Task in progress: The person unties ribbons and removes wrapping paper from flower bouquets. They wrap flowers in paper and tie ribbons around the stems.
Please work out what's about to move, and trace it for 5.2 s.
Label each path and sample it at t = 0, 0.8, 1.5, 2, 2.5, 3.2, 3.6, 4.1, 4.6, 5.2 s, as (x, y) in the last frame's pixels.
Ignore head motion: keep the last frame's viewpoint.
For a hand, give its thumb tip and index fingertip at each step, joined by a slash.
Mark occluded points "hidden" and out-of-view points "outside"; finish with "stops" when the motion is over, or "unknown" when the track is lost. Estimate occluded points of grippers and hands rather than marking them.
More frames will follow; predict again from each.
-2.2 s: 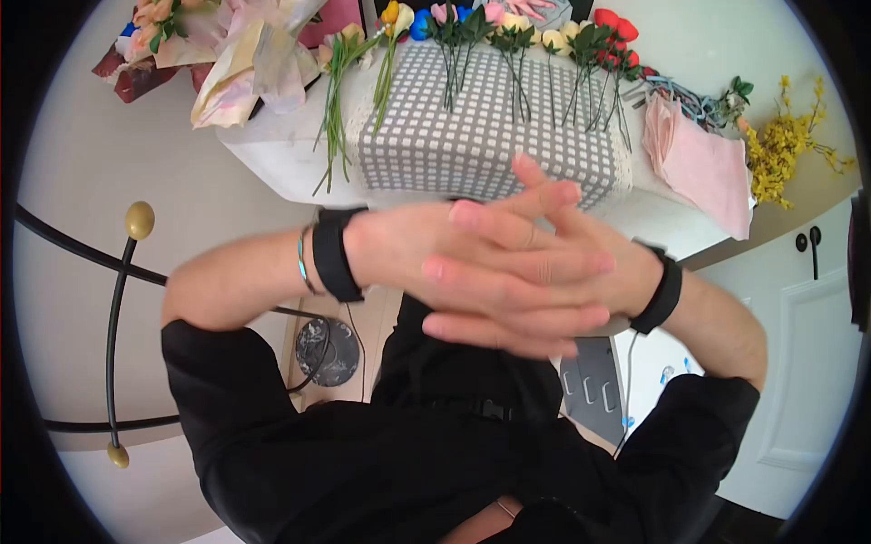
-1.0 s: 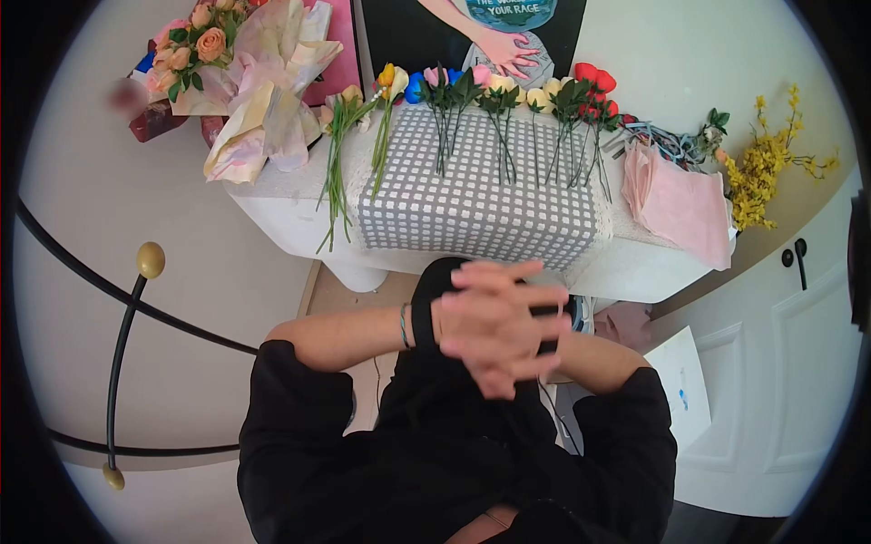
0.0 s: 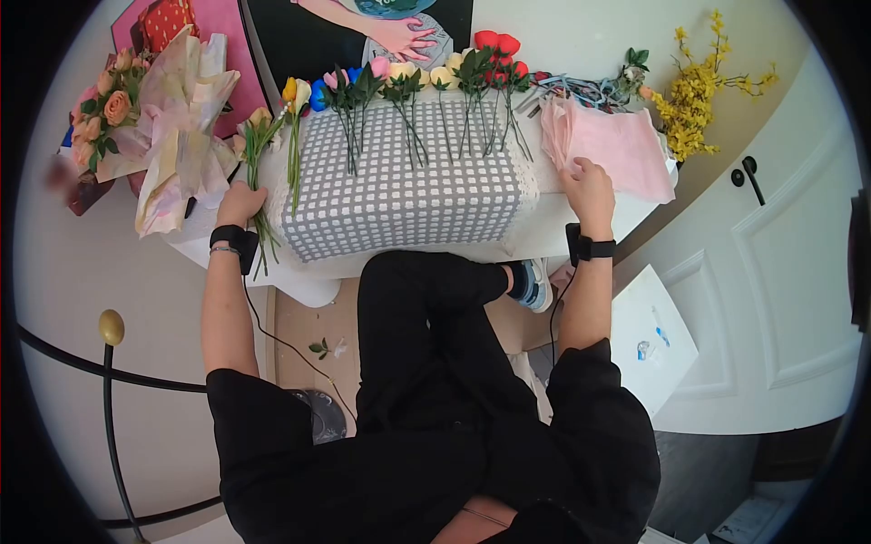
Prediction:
peach and white flower bouquet: (253, 171) (251, 171) (244, 167) (237, 168) (263, 155) (410, 179) (441, 212) (476, 232) (489, 235) (513, 236)
pink wrapping paper sheet: (615, 150) (616, 150) (611, 153) (412, 177) (394, 186) (362, 202) (379, 204) (388, 223) (399, 201) (426, 218)
left hand: (262, 191)/(245, 193) (256, 191)/(244, 191) (242, 190)/(237, 186) (243, 185)/(238, 185) (290, 169)/(297, 168) (409, 195)/(399, 194) (431, 229)/(422, 219) (439, 266)/(441, 248) (425, 281)/(412, 240) (381, 251)/(376, 250)
right hand: (570, 172)/(581, 161) (573, 171)/(577, 162) (593, 166)/(593, 162) (366, 239)/(364, 224) (482, 176)/(501, 161) (452, 199)/(434, 212) (459, 209)/(446, 200) (454, 208)/(437, 196) (483, 191)/(457, 178) (512, 199)/(482, 179)

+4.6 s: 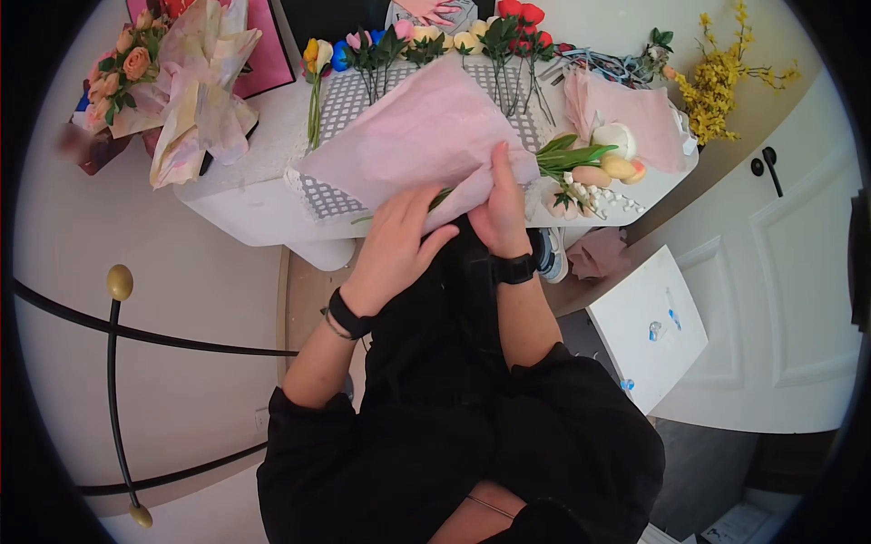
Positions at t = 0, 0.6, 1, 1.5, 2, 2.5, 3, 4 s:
peach and white flower bouquet: (513, 173) (533, 178) (532, 181) (533, 201) (519, 187) (517, 198) (511, 200) (524, 197)
pink wrapping paper sheet: (422, 144) (446, 164) (443, 147) (437, 166) (435, 133) (427, 157) (439, 142) (458, 147)
left hand: (444, 230)/(433, 187) (400, 199)/(395, 200) (370, 215)/(383, 197) (373, 229)/(377, 220) (442, 226)/(447, 197) (464, 219)/(461, 198) (446, 203)/(444, 196) (466, 210)/(473, 186)
right hand: (505, 144)/(479, 132) (534, 152)/(505, 132) unknown

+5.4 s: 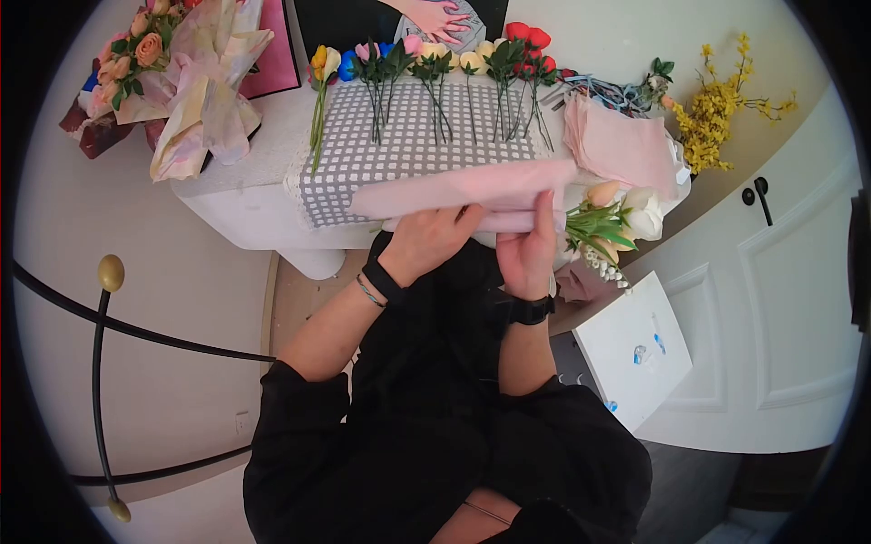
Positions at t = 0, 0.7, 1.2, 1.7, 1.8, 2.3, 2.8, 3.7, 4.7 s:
peach and white flower bouquet: (531, 222) (542, 220) (543, 222) (550, 224) (549, 226) (546, 222) (547, 205) stops
pink wrapping paper sheet: (470, 194) (477, 198) (471, 209) (483, 207) (483, 212) (482, 209) (485, 204) (486, 224) (495, 216)
left hand: (467, 219)/(468, 212) (478, 226)/(482, 203) (489, 229)/(497, 209) (480, 225)/(484, 213) (481, 226)/(485, 215) (481, 229)/(484, 214) (471, 221)/(457, 210) (441, 240)/(439, 229) (479, 227)/(485, 206)
right hand: (545, 196)/(531, 175) (563, 198)/(550, 176) (553, 203)/(535, 180) (559, 202)/(548, 178) (557, 211)/(544, 182) (557, 207)/(544, 183) (550, 205)/(544, 178) (549, 198)/(539, 188) (530, 220)/(523, 195)

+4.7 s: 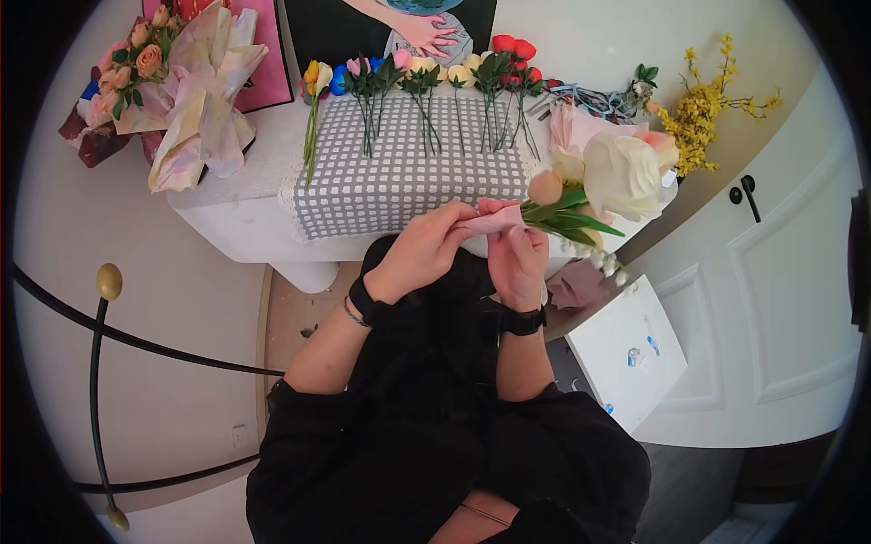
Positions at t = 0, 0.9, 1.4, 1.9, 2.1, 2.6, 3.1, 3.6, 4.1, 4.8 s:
peach and white flower bouquet: (532, 215) (447, 213) (401, 118) (409, 126) (409, 125) (407, 124) (406, 124) (456, 142) (493, 178) (460, 194)
pink wrapping paper sheet: (483, 223) (437, 276) (412, 177) (413, 173) (412, 169) (410, 166) (412, 173) (435, 172) (416, 230) (424, 237)
light blue ribbon: hidden hidden hidden hidden hidden (591, 100) (587, 79) (414, 99) (437, 154) (460, 212)
left hand: (468, 234)/(473, 214) (444, 257)/(446, 235) (411, 135)/(415, 145) (414, 141)/(418, 152) (413, 140)/(417, 152) (413, 136)/(417, 148) (412, 137)/(417, 148) (452, 161)/(447, 154) (455, 202)/(450, 183) (453, 213)/(455, 225)
right hand: (516, 226)/(509, 203) (447, 239)/(448, 223) (529, 176)/(525, 165) (571, 95)/(569, 96) (579, 97)/(582, 101) (586, 110)/(590, 111) (604, 74)/(599, 70) (472, 126)/(457, 95) (465, 173)/(461, 151) (480, 236)/(474, 234)

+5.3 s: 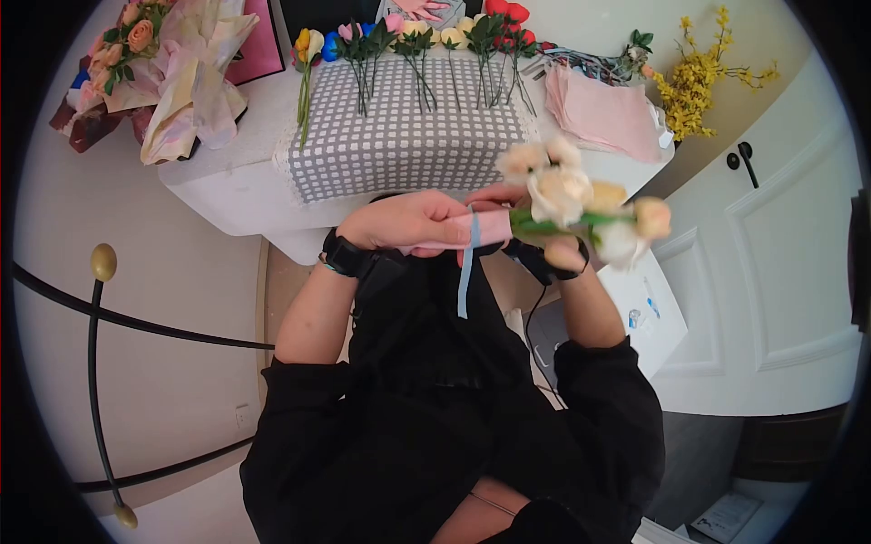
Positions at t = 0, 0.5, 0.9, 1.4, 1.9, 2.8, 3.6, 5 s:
peach and white flower bouquet: (497, 226) (488, 264) (478, 174) (444, 149) (430, 145) (419, 131) (421, 115) (419, 117)
pink wrapping paper sheet: (433, 238) (423, 253) (434, 210) (412, 196) (409, 191) (408, 188) (411, 159) (413, 161)
light blue ribbon: (472, 242) (475, 259) (473, 195) (437, 159) (426, 155) (418, 133) (422, 109) (404, 105)
left hand: (466, 240)/(465, 250) (473, 270)/(457, 270) (472, 193)/(462, 206) (439, 166)/(442, 172) (427, 162)/(431, 154) (418, 136)/(421, 136) (415, 109)/(420, 100) (401, 100)/(400, 102)
right hand: (504, 223)/(482, 202) (519, 256)/(489, 256) (481, 213)/(478, 178) (442, 177)/(440, 190) (434, 172)/(438, 183) (430, 150)/(436, 161) (427, 102)/(425, 108) (428, 109)/(426, 117)

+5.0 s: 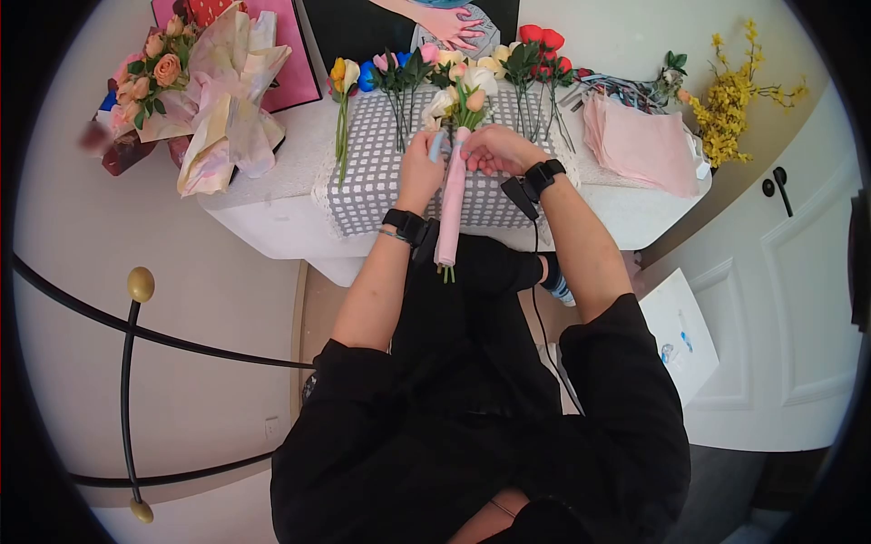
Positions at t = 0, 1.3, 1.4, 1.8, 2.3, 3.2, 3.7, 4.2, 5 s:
pink wrapping paper sheet: (452, 201) (447, 201) (444, 201) (453, 198) (457, 205) (469, 211) (469, 211) (462, 212) (474, 219)
light blue ribbon: (442, 144) (455, 146) (455, 146) (457, 149) (454, 149) (470, 150) (464, 146) (470, 149) (474, 157)
left hand: (439, 139)/(438, 140) (437, 138)/(430, 156) (438, 137)/(429, 156) (423, 139)/(413, 155) (452, 132)/(435, 139) (478, 161)/(475, 156) (475, 144)/(473, 148) (468, 138)/(472, 137) (468, 151)/(467, 144)
right hand: (466, 149)/(465, 157) (464, 148)/(476, 158) (464, 147)/(476, 157) (485, 151)/(494, 154) (474, 149)/(484, 152) (479, 145)/(485, 147) (474, 154)/(478, 148) (469, 153)/(477, 154) (482, 138)/(480, 148)

